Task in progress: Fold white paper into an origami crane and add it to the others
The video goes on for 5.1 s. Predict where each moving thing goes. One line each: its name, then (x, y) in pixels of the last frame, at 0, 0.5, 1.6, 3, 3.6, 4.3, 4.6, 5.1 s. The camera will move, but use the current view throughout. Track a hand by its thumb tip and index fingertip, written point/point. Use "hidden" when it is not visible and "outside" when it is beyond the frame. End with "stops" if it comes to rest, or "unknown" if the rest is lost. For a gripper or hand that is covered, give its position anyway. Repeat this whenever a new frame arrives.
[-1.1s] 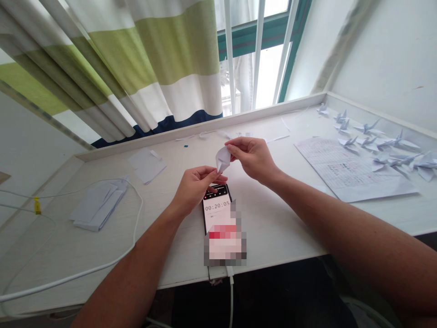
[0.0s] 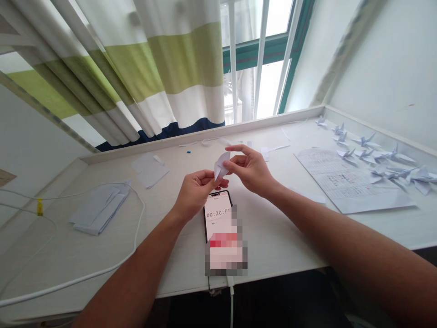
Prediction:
left hand: (226, 175)/(225, 176) (226, 177)/(219, 170) (230, 179)/(220, 166) (215, 165)/(224, 177) (226, 174)/(228, 185) (215, 166)/(220, 169) (226, 173)/(221, 167) (229, 178)/(221, 175)
right hand: (221, 161)/(224, 151) (216, 167)/(221, 171) (223, 154)/(225, 168) (224, 155)/(226, 167) (228, 149)/(228, 164) (225, 155)/(226, 167) (223, 156)/(226, 166) (222, 168)/(218, 155)

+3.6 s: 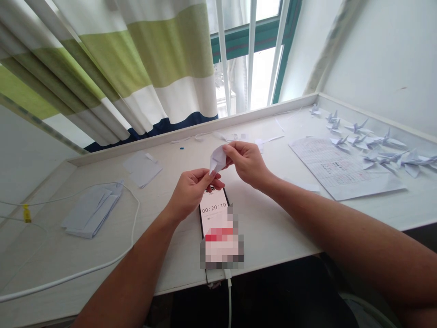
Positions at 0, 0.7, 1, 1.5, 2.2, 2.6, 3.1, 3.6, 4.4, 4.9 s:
partly folded white origami paper: (218, 159) (215, 163) (215, 164) (216, 161) (215, 163) (209, 170) (211, 174) stops
left hand: (219, 168)/(222, 179) (207, 160)/(213, 164) (219, 167)/(214, 161) (222, 171)/(215, 169) (222, 173)/(216, 171) (213, 165)/(211, 161) (216, 167)/(214, 168) stops
right hand: (219, 142)/(221, 157) (216, 148)/(219, 161) (215, 149)/(219, 160) (215, 162)/(211, 149) (217, 153)/(218, 145) (210, 160)/(212, 153) (206, 165)/(210, 162) (209, 162)/(210, 164) stops

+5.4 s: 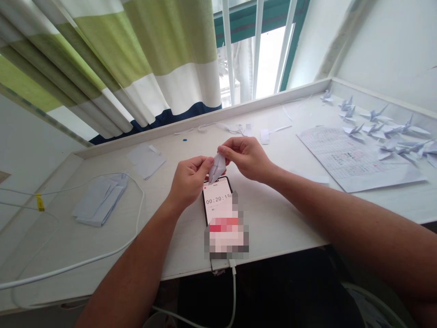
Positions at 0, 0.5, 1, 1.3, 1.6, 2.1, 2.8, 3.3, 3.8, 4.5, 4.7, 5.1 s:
partly folded white origami paper: (217, 167) (217, 169) (218, 164) (218, 164) (220, 161) (220, 159) (217, 154) (216, 155) (218, 155) (221, 154) stops
left hand: (220, 156)/(223, 165) (219, 156)/(222, 164) (227, 165)/(226, 166) (224, 160)/(225, 169) (228, 169)/(226, 174) (226, 163)/(226, 171) (216, 157)/(223, 171) (219, 157)/(224, 168) (224, 162)/(224, 173) (223, 160)/(219, 176) (220, 158)/(217, 177) (221, 160)/(225, 172)
right hand: (214, 147)/(220, 156) (212, 154)/(219, 157) (214, 150)/(219, 157) (215, 144)/(222, 156) (217, 143)/(223, 154) (218, 141)/(223, 151) (212, 158)/(224, 162) (215, 148)/(220, 158) (213, 151)/(215, 159) (218, 141)/(219, 158) (219, 138)/(220, 155) (221, 136)/(221, 154)

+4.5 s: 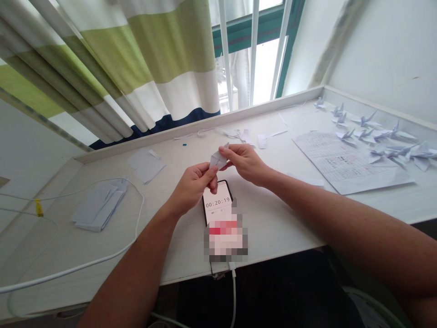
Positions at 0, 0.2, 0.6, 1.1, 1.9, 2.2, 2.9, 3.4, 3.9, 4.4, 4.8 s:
left hand: (222, 165)/(217, 179) (218, 163)/(216, 181) (220, 164)/(224, 176) (218, 164)/(213, 162) (217, 165)/(216, 157) (217, 165)/(214, 163) (219, 165)/(214, 167) (218, 167)/(214, 169) (213, 164)/(208, 160) (220, 163)/(220, 171) (217, 162)/(219, 172)
right hand: (217, 146)/(218, 162) (218, 144)/(219, 160) (220, 141)/(220, 158) (217, 144)/(222, 159) (216, 147)/(221, 161) (215, 148)/(221, 161) (215, 150)/(219, 158) (215, 151)/(219, 158) (216, 152)/(219, 159) (216, 153)/(219, 159) (212, 170)/(215, 162)

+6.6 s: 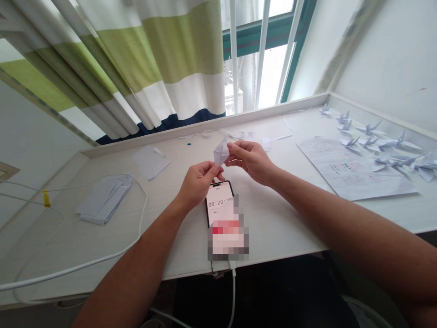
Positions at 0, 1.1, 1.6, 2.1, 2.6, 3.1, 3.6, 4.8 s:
left hand: (224, 164)/(224, 174) (226, 166)/(224, 178) (226, 168)/(224, 179) stops
right hand: (226, 145)/(227, 154) (221, 151)/(226, 161) (225, 148)/(229, 158) (228, 145)/(231, 152) (230, 142)/(232, 149) (231, 140)/(229, 149) (230, 142)/(230, 151) (223, 154)/(227, 163)

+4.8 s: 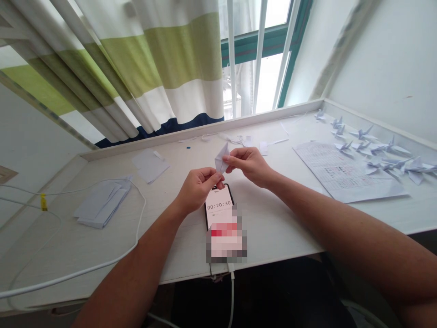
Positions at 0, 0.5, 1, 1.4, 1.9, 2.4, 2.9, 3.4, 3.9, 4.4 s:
partly folded white origami paper: (222, 159) (217, 160) (216, 162) (217, 164) (218, 167) (216, 167) (218, 168) (219, 166) (218, 168) (219, 163)
left hand: (226, 172)/(222, 185) (224, 165)/(225, 167) (223, 165)/(222, 165) (224, 165)/(222, 173) (225, 167)/(223, 176) (224, 166)/(220, 175) (226, 168)/(222, 175) (226, 168)/(221, 175) (226, 168)/(222, 175) (223, 166)/(222, 166)
right hand: (221, 157)/(226, 166) (216, 161)/(221, 169) (216, 160)/(221, 166) (216, 163)/(221, 169) (216, 162)/(225, 171) (218, 159)/(221, 169) (220, 158)/(226, 169) (225, 148)/(227, 162) (221, 155)/(225, 165) (220, 156)/(226, 165)

